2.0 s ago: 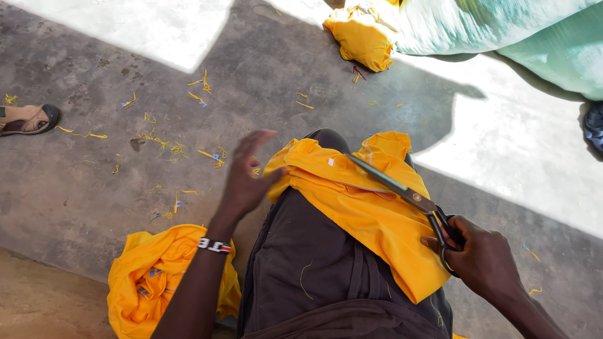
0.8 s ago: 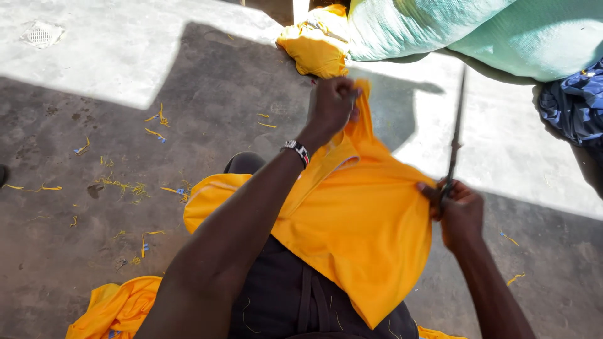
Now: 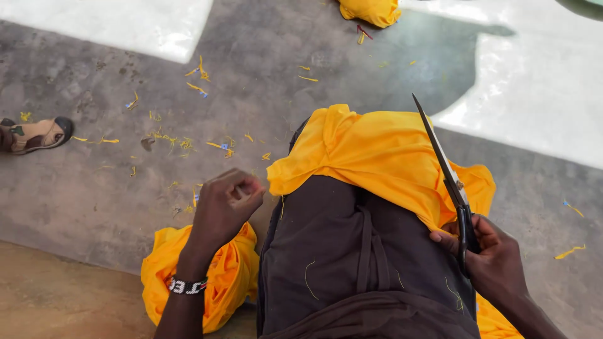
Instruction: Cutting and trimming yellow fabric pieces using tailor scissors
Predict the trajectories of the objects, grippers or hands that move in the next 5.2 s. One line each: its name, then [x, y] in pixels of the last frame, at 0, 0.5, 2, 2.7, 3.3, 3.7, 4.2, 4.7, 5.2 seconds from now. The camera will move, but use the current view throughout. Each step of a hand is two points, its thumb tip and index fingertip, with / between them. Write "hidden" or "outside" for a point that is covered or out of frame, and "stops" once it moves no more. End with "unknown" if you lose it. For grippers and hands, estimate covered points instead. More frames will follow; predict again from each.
black-handled tailor scissors: [458, 191] [431, 149] [418, 197] [405, 187] [348, 142] [376, 160] [356, 177] [359, 177] [381, 180]
yellow shirt with blue tabs: [386, 158] [379, 175] [378, 172] [376, 170] [366, 162] [358, 165] [369, 165] stops
left hand: [260, 195]/[256, 193] [316, 180]/[318, 180] [322, 172]/[321, 171] [291, 166]/[291, 161] [288, 170]/[285, 181] [287, 162]/[301, 152] [311, 198]/[294, 181] [287, 194]/[295, 186] [295, 186]/[295, 191]
right hand: [437, 240]/[448, 239] [419, 202]/[433, 199] [443, 243]/[475, 232] [427, 229]/[452, 220] [354, 187]/[373, 181] [388, 205]/[412, 193] [371, 222]/[403, 219] [375, 222]/[405, 219] [406, 230]/[437, 224]

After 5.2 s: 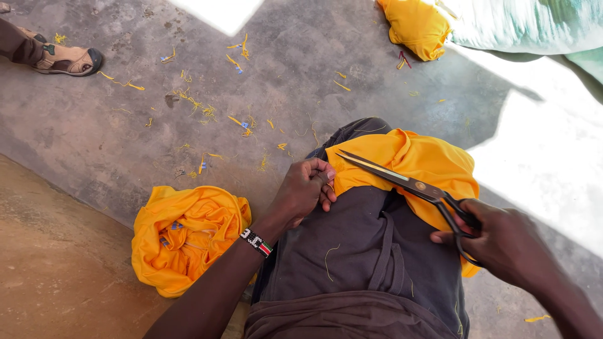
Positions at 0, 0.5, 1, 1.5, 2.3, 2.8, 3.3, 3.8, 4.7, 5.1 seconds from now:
black-handled tailor scissors: [420, 186] [438, 193] [430, 191] [441, 184] [424, 186] [419, 188] [420, 183] [427, 191] [436, 197] [438, 193]
left hand: [332, 173]/[332, 178] [333, 174]/[334, 175] [330, 183]/[337, 174] [314, 160]/[308, 137] [332, 168]/[332, 167] [330, 169]/[331, 167] [320, 165]/[324, 163] [347, 187]/[342, 173] [335, 168]/[335, 170] [334, 170]/[335, 173]
right hand: [436, 241]/[469, 242] [474, 258]/[510, 241] [465, 253]/[508, 227] [479, 240]/[510, 228] [457, 229]/[488, 212] [462, 233]/[479, 205] [463, 228]/[476, 211] [441, 243]/[481, 242] [458, 250]/[494, 241] [489, 251]/[504, 224]

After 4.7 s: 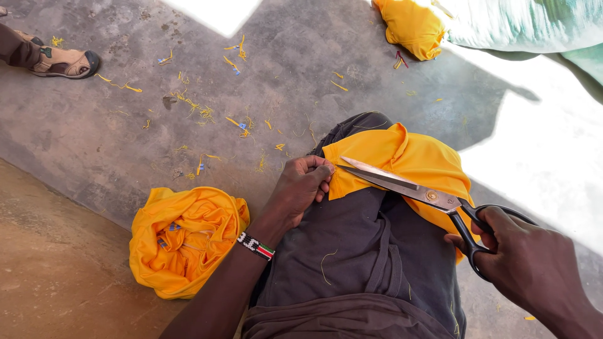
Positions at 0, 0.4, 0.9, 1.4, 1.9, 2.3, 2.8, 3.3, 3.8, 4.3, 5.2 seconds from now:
black-handled tailor scissors: [432, 197] [433, 193] [416, 188] [411, 183] [433, 182] [426, 186] [431, 167] [388, 139] [418, 129] [407, 128] [432, 169]
yellow shirt with blue tabs: [403, 163] [402, 163] [402, 163] [401, 164] [403, 164] [403, 165] [400, 168] [421, 172] [427, 172] [422, 176] [406, 176]
left hand: [331, 169]/[331, 172] [330, 171]/[331, 174] [329, 173]/[327, 180] [328, 171]/[327, 179] [325, 171]/[330, 171] [335, 167]/[332, 168] [287, 158]/[268, 143] [372, 200]/[384, 199] [372, 170]/[380, 149] [365, 179]/[364, 158] [342, 154]/[344, 154]
right hand: [454, 250]/[489, 240] [485, 250]/[498, 222] [469, 229]/[475, 202] [467, 209]/[478, 193] [461, 238]/[501, 222] [471, 237]/[497, 215] [446, 227]/[487, 223] [365, 201]/[383, 193] [404, 183]/[419, 188] [389, 169]/[401, 176] [440, 229]/[477, 225]

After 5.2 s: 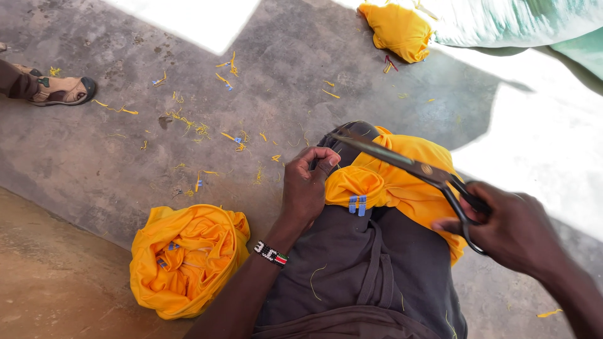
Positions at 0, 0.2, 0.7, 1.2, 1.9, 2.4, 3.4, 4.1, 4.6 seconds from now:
black-handled tailor scissors: [427, 170] [448, 196] [437, 198] [403, 135] [396, 154] [439, 144] [455, 195] [419, 193] [469, 220]
yellow shirt with blue tabs: [400, 179] [402, 180] [404, 179] [404, 179] [424, 185] [397, 178] [435, 178] [397, 187] [411, 195]
left hand: [334, 161]/[336, 161] [339, 159]/[339, 160] [344, 161]/[346, 163] [266, 144]/[276, 159] [365, 166]/[359, 179] [340, 162]/[327, 141] [405, 132]/[391, 153] [345, 204]/[343, 155] [373, 218]/[362, 151]
right hand: [438, 231]/[476, 224] [467, 262]/[502, 248] [461, 252]/[500, 249] [389, 188]/[403, 186] [370, 219]/[394, 215] [422, 194]/[439, 188] [449, 251]/[455, 243] [420, 243]/[430, 244] [465, 280]/[489, 275]

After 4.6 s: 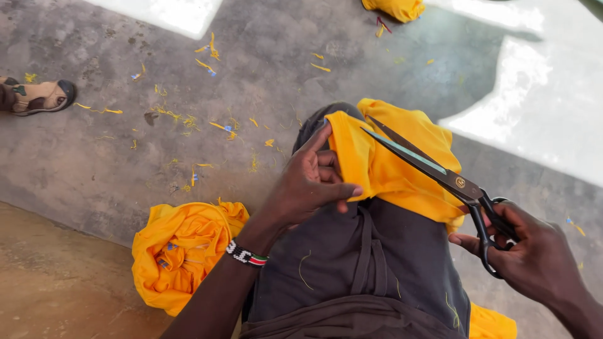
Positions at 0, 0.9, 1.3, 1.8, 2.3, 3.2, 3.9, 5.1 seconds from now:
black-handled tailor scissors: [461, 184] [428, 213] [423, 210] [424, 209] [421, 209] [437, 221] [444, 212] [404, 190]
yellow shirt with blue tabs: [396, 165] [404, 154] [401, 154] [404, 154] [402, 156] [404, 157] [413, 151] [378, 146]
left hand: [354, 196]/[339, 123] [386, 192]/[356, 124] [385, 191]/[353, 124] [385, 194]/[373, 145] [384, 196]/[371, 142] [382, 196]/[362, 140] [382, 178]/[367, 101] [354, 182]/[339, 138]
right hand: [458, 246]/[483, 237] [419, 282]/[453, 267] [417, 279]/[445, 271] [415, 277]/[451, 264] [415, 279]/[448, 269] [429, 292]/[469, 283] [420, 285]/[470, 274] [400, 265]/[439, 244]

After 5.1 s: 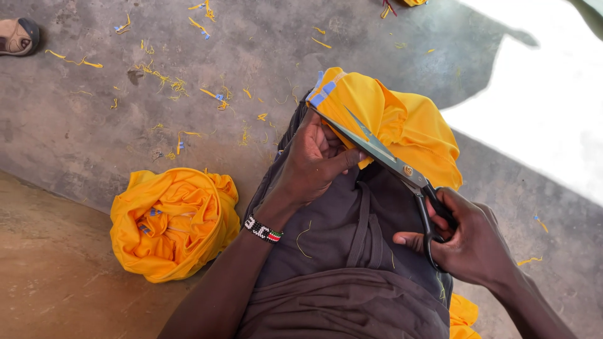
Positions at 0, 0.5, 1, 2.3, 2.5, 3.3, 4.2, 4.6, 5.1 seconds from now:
black-handled tailor scissors: [407, 172] [413, 176] [424, 187] [421, 188] [421, 187] [423, 185] [420, 191] [420, 194] [409, 191]
yellow shirt with blue tabs: [388, 124] [402, 127] [410, 135] [414, 139] [413, 139] [411, 135] [410, 140] stops
left hand: [360, 159]/[349, 113] [368, 163]/[359, 115] [374, 155]/[373, 118] [380, 171]/[376, 134] [382, 163]/[379, 133] [378, 170]/[379, 129] [384, 178]/[378, 132] [378, 176]/[366, 128] [376, 178]/[362, 129]
right hand: [397, 245]/[436, 226] [400, 248]/[442, 235] [408, 253]/[446, 248] [398, 256]/[439, 241] [405, 247]/[440, 249] [401, 256]/[445, 238] [397, 260]/[439, 248] [406, 262]/[447, 258] [394, 261]/[433, 254]

